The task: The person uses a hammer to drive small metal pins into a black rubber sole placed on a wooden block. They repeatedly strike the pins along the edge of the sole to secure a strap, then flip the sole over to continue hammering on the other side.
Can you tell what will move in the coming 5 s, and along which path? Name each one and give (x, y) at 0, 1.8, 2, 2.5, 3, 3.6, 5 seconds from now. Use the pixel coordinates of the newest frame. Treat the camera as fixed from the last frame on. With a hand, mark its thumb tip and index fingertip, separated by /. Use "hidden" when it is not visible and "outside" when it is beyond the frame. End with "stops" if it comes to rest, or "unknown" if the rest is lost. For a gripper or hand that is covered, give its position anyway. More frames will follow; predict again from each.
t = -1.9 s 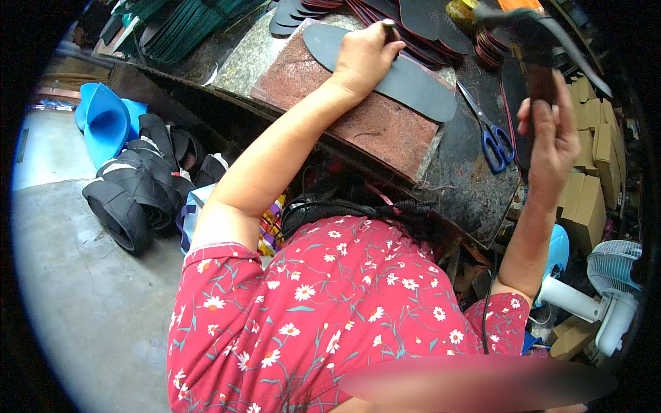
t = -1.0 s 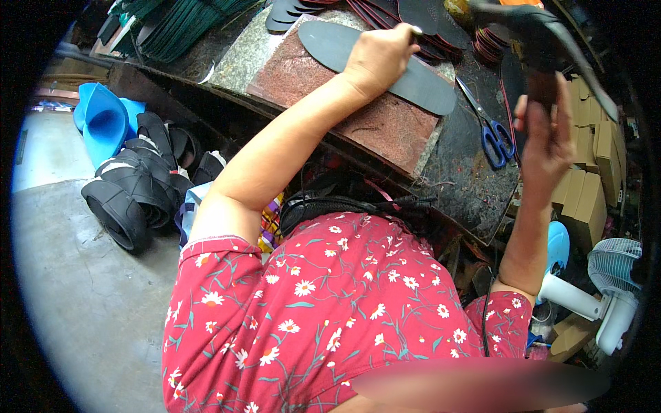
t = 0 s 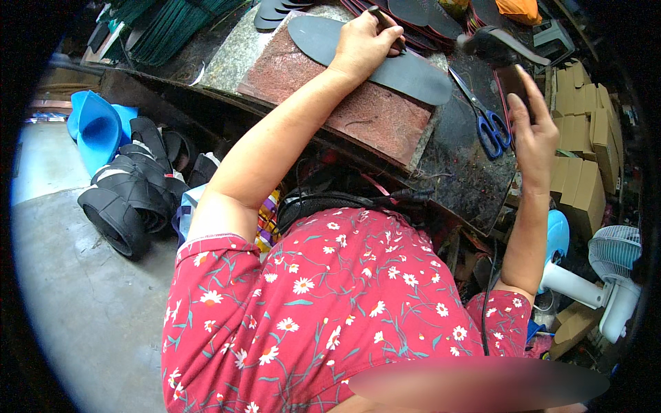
claw hammer with wooden handle: (504, 68) (475, 90) (467, 90) (543, 50) (517, 55) (467, 79) (520, 71)
metal hole punch: (386, 26) (396, 22) (361, 11) (383, 23) (370, 21) (381, 25) (395, 30)
left hand: (401, 29)/(396, 32) (417, 25)/(413, 25) (378, 14)/(376, 17) (397, 33)/(388, 26) (385, 23)/(382, 24) (397, 31)/(388, 31) (411, 39)/(403, 38)
right hand: (511, 98)/(520, 70) (483, 114)/(488, 86) (476, 114)/(480, 88) (519, 91)/(534, 57) (514, 96)/(524, 67) (480, 102)/(485, 76) (525, 112)/(535, 85)

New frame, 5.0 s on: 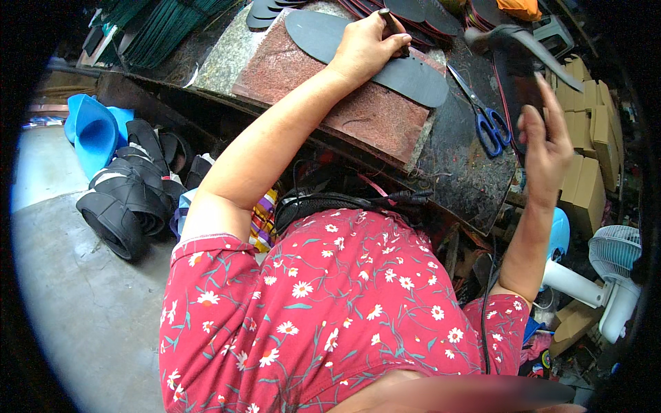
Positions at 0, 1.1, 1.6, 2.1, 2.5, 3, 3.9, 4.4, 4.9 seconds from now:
claw hammer with wooden handle: (521, 68) (479, 82) (488, 73) (477, 74) (493, 69) (536, 57) (487, 69) (542, 68) (467, 78)
metal hole punch: (391, 27) (407, 30) (371, 23) (371, 22) (379, 22) (388, 23) (407, 27) (426, 39) (367, 15)
left hand: (408, 36)/(399, 35) (421, 41)/(412, 36) (389, 28)/(382, 27) (390, 23)/(384, 26) (391, 25)/(382, 24) (405, 35)/(394, 27) (415, 40)/(407, 34) (428, 52)/(418, 41) (380, 16)/(378, 23)
right hand: (525, 111)/(536, 83) (484, 111)/(491, 84) (501, 102)/(507, 74) (486, 102)/(492, 77) (498, 96)/(506, 66) (527, 92)/(535, 62) (491, 101)/(497, 76) (533, 98)/(543, 64) (475, 101)/(480, 78)

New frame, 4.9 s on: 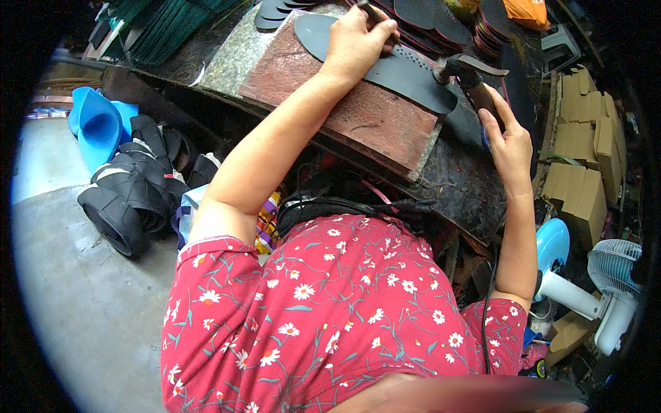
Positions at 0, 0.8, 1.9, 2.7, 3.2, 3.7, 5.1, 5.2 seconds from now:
claw hammer with wooden handle: (474, 88) (480, 85) (509, 77) (501, 77) (474, 88) (518, 65) (477, 85) (478, 84)
metal hole punch: (377, 20) (383, 26) (396, 31) (436, 51) (389, 30) (431, 44) (393, 32) (394, 32)
left hand: (390, 22)/(387, 28) (402, 30)/(398, 34) (406, 35)/(400, 38) (437, 62)/(429, 50) (406, 36)/(397, 36) (428, 56)/(419, 41) (409, 37)/(400, 37) (412, 40)/(401, 39)
right hand: (481, 111)/(487, 88) (485, 110)/(491, 87) (512, 104)/(520, 76) (501, 108)/(508, 83) (482, 113)/(487, 89) (526, 104)/(536, 70) (484, 109)/(490, 88) (484, 108)/(491, 87)

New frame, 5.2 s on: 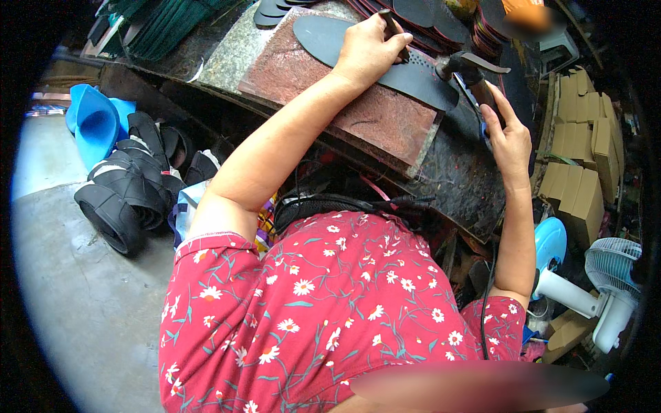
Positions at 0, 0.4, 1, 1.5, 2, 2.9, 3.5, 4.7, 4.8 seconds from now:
claw hammer with wooden handle: (476, 83) (562, 81) (470, 156) stops
metal hole punch: (393, 30) (428, 41) (402, 29) outside (342, 34) (345, 33) (274, 24) (332, 33) (331, 32)
black rubber sole: (384, 67) (378, 61) (391, 59) outside (424, 7) stops
black rubber sole: (521, 88) (521, 88) (521, 88) (521, 88) (521, 88) (518, 114) (382, 50) (390, 67) (390, 66)
left hand: (411, 38)/(400, 37) (430, 56)/(419, 40) (418, 38)/(410, 37) outside (352, 27)/(352, 29) (360, 28)/(358, 31) (277, 11)/(279, 12) (343, 27)/(342, 32) (343, 28)/(342, 32)
right hand: (483, 107)/(489, 86) (535, 110)/(555, 80) (478, 155)/(486, 125) (491, 40)/(483, 16) (474, 71)/(478, 45) (521, 143)/(530, 134) (449, 109)/(441, 89) (469, 164)/(475, 137) (471, 182)/(480, 153)

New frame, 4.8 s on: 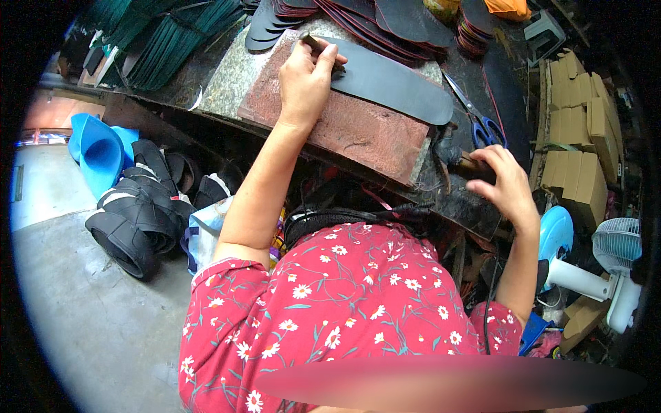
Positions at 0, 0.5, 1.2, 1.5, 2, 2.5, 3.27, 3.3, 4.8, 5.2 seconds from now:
claw hammer with wooden handle: (466, 162) (507, 131) (506, 53) (465, 74) (499, 58) (461, 88) (465, 91) (465, 91) (469, 100) (468, 99)
metal hole punch: (321, 52) (322, 34) (371, 37) (380, 35) (373, 36) (366, 36) (384, 40) (385, 41) (419, 64) (362, 16)
black rubber sole: (380, 81) (374, 81) (375, 81) (370, 77) (373, 80) (370, 80) (374, 81) (374, 82) (367, 75) (367, 75)
left hand: (332, 46)/(331, 50) (334, 29)/(334, 30) (387, 47)/(378, 40) (390, 44)/(380, 40) (390, 43)/(379, 40) (385, 36)/(380, 38) (396, 39)/(391, 43) (398, 42)/(392, 45) (419, 48)/(420, 55) (375, 18)/(372, 22)
right hand: (470, 182)/(476, 153) (510, 151)/(508, 137) (508, 91)/(514, 57) (471, 94)/(473, 67) (505, 94)/(514, 61) (472, 110)/(474, 86) (474, 113)/(478, 89) (477, 112)/(481, 87) (478, 121)/(482, 95) (479, 121)/(481, 95)

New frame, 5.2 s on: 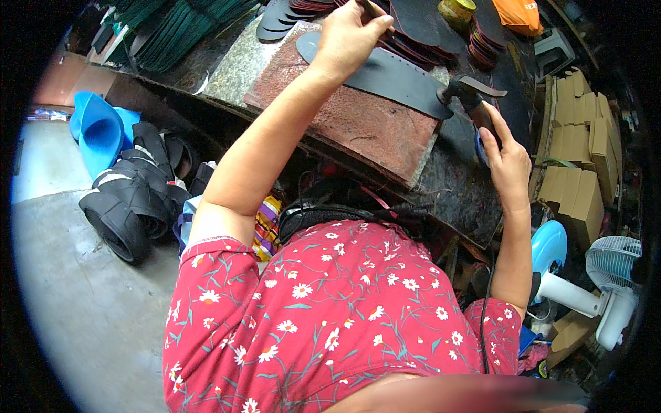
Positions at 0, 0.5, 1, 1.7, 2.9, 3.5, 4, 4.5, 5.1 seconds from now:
claw hammer with wooden handle: (474, 106) (474, 106) (493, 87) (473, 105) (472, 105) (562, 54) (466, 86) (536, 55) (486, 81)
metal hole punch: (376, 15) (401, 41) (435, 57) (387, 32) (370, 18) (378, 30) (362, 26) (401, 33) (380, 32)
left hand: (389, 19)/(386, 22) (417, 53)/(411, 47) (432, 64)/(423, 53) (402, 40)/(396, 39) (389, 28)/(382, 27) (389, 37)/(381, 32) (376, 27)/(373, 28) (404, 46)/(394, 36) (397, 40)/(389, 35)
right hand: (483, 129)/(487, 104) (484, 126)/(489, 102) (493, 114)/(502, 86) (480, 128)/(485, 102) (478, 127)/(484, 100) (539, 85)/(549, 50) (475, 109)/(478, 84) (517, 87)/(532, 49) (496, 107)/(503, 77)

